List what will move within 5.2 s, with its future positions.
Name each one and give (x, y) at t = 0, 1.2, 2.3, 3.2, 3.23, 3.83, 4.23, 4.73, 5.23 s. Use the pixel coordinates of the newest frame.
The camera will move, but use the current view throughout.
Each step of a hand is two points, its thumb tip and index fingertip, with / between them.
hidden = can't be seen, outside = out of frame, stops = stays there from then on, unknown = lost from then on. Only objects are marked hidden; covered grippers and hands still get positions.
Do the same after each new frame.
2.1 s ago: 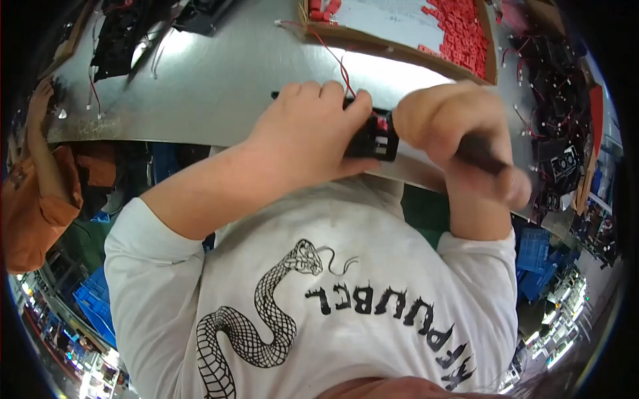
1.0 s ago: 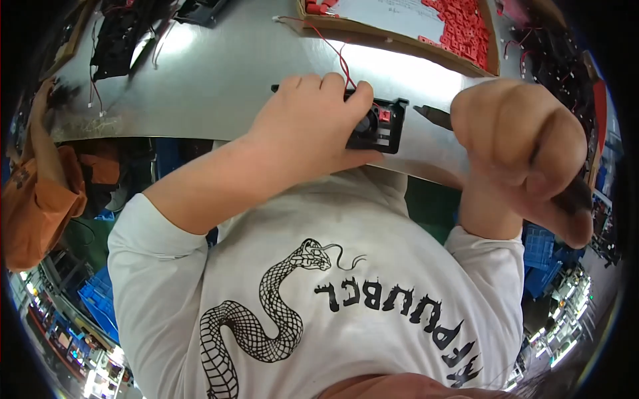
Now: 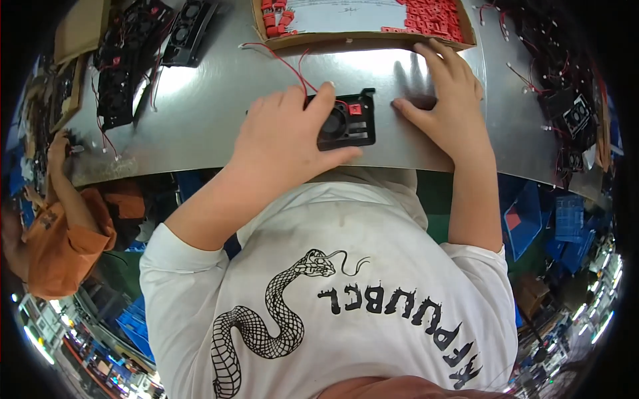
black dual-fan shroud with red wires: (327, 122) (337, 136) (345, 129) (364, 153) (361, 150) (359, 152) (362, 149) (289, 125) (309, 158)
dark-handled cutting pliers: (424, 100) (482, 104) (482, 104) (391, 154) (456, 176) (465, 173) (497, 146) (457, 91) (457, 91)
left hand: (345, 151)/(327, 89) (350, 166)/(329, 101) (359, 158)/(336, 103) (374, 182)/(362, 121) (372, 182)/(360, 122) (367, 178)/(353, 123) (368, 178)/(356, 119) (322, 157)/(289, 89) (336, 201)/(317, 107)
right hand: (405, 95)/(424, 44) (367, 129)/(361, 109) (422, 132)/(436, 48) (528, 254)/(445, 190) (525, 255)/(444, 190) (530, 281)/(463, 206) (563, 216)/(498, 126) (387, 141)/(387, 86) (345, 155)/(338, 132)

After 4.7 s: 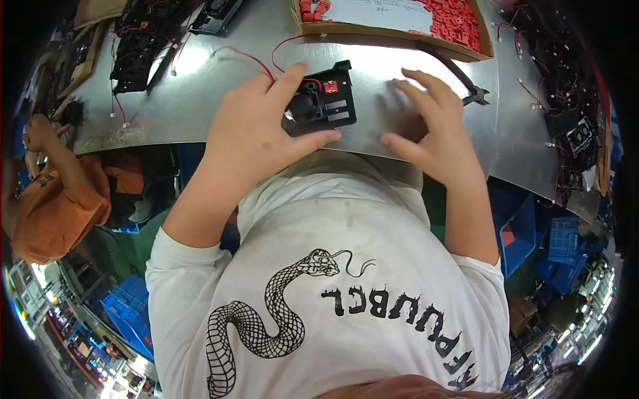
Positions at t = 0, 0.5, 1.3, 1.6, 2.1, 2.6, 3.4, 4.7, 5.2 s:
black dual-fan shroud with red wires: (303, 105) (319, 136) (330, 116) (343, 111) (356, 94) (335, 144) (331, 133) (349, 143) (334, 168)
left hand: (331, 139)/(306, 71) (341, 182)/(332, 88) (326, 131)/(326, 88) (333, 97)/(346, 96) (369, 115)/(343, 79) (351, 182)/(361, 98) (350, 140)/(362, 134) (347, 150)/(373, 110) (350, 183)/(376, 124)
right hand: (393, 132)/(397, 79) (354, 137)/(349, 114) (360, 132)/(368, 109) (373, 119)/(371, 114) (381, 94)/(360, 108) (385, 146)/(370, 127) (381, 181)/(378, 159) (377, 145)/(370, 140) (367, 193)/(373, 165)

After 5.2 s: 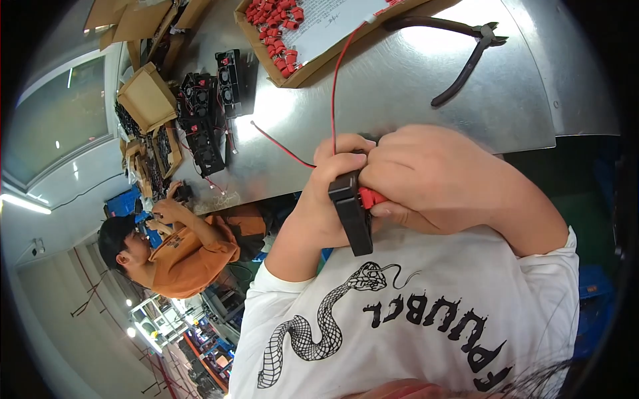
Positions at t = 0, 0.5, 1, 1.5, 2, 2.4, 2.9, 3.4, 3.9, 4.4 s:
black dual-fan shroud with red wires: (350, 204) (345, 192) (342, 182) (331, 157) (340, 159) (347, 154) (349, 156) (365, 160) (364, 155) (367, 152)
left hand: (387, 205)/(363, 154) (364, 204)/(362, 151) (366, 213)/(355, 153) (347, 203)/(344, 146) (360, 191)/(353, 137) (363, 190)/(351, 134) (362, 197)/(355, 137) (367, 194)/(350, 136) (364, 182)/(345, 136) (363, 185)/(348, 136)
right hand: (381, 222)/(379, 193) (384, 194)/(386, 170) (367, 200)/(379, 177) (343, 140)/(359, 162) (347, 128)/(353, 140) (364, 143)/(364, 120) (360, 132)/(359, 138) (368, 117)/(368, 154) (380, 114)/(374, 120) (394, 142)/(387, 118)

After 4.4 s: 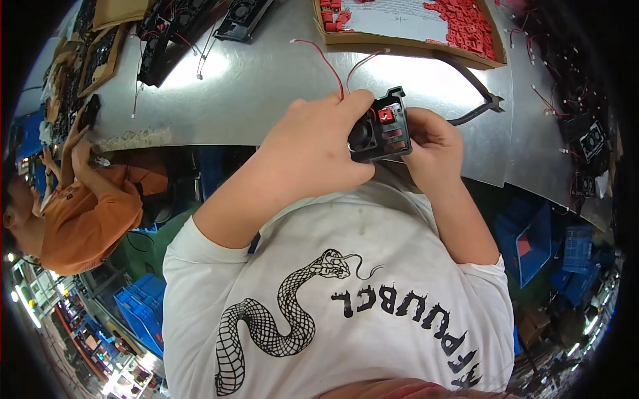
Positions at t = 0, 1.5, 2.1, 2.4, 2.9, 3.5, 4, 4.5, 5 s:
black dual-fan shroud with red wires: (366, 132) (339, 123) (351, 119) (350, 119) (350, 119) (348, 121) (352, 121) stops
dark-handled cutting pliers: (474, 96) (474, 96) (474, 96) (474, 96) (474, 96) (474, 96) (474, 96) (474, 96) (446, 96)
left hand: (358, 159)/(362, 109) (354, 146)/(346, 89) (363, 143)/(348, 93) (363, 142)/(347, 92) (361, 145)/(345, 94) stops
right hand: (389, 133)/(392, 112) (376, 124)/(369, 93) (383, 112)/(380, 100) (379, 114)/(373, 98) (381, 110)/(377, 97) (378, 109)/(377, 100) (382, 114)/(379, 107) (453, 138)/(470, 70) (427, 78)/(456, 57)

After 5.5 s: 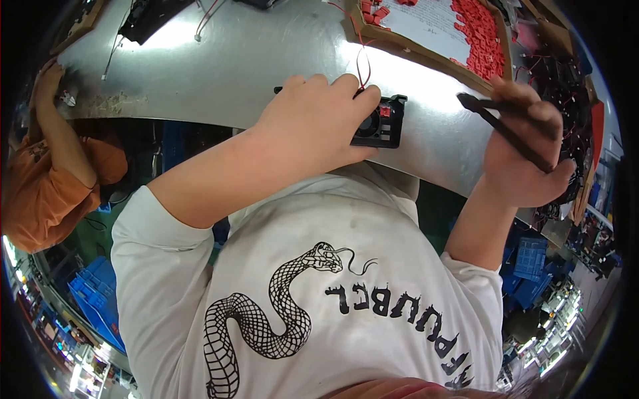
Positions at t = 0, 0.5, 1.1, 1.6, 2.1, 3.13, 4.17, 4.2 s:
black dual-fan shroud with red wires: (364, 122) (371, 125) (369, 129) (371, 128) (371, 128) (375, 132) (383, 143) (383, 143)
dark-handled cutting pliers: (509, 122) (471, 135) (473, 128) (464, 129) (459, 129) (459, 143) (460, 157) (460, 157)
left hand: (368, 150)/(371, 100) (364, 150)/(369, 103) (364, 154)/(370, 106) (371, 151)/(371, 102) (371, 152)/(370, 101) (369, 151)/(375, 103) (381, 167)/(382, 122) (381, 166)/(382, 122)
right hand: (579, 179)/(533, 111) (584, 172)/(509, 143) (554, 149)/(475, 117) (560, 187)/(509, 82) (553, 188)/(505, 88) (545, 188)/(492, 118) (515, 217)/(501, 110) (514, 216)/(500, 109)

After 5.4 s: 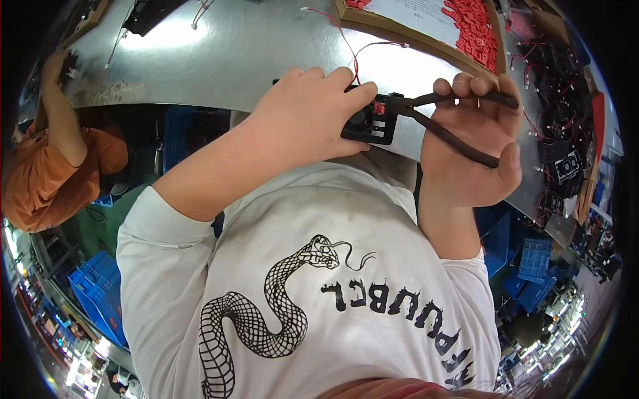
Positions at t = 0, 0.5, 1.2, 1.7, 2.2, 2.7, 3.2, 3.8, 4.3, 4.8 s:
black dual-fan shroud with red wires: (357, 117) (361, 119) (360, 114) (359, 110) outside stops
dark-handled cutting pliers: (444, 118) (424, 160) (438, 144) (449, 120) (465, 118) (473, 117) stops
black dual-fan shroud with red wires: hidden hidden hidden hidden outside outside outside (400, 8) (292, 21) (335, 55)
right hand: (525, 163)/(503, 72) (459, 238)/(449, 177) (489, 237)/(506, 133) (525, 164)/(494, 111) (418, 151)/(444, 108) (498, 23)/(502, 12) (507, 37)/(513, 42) (394, 93)/(403, 98) (398, 48)/(408, 50) (364, 4)/outside

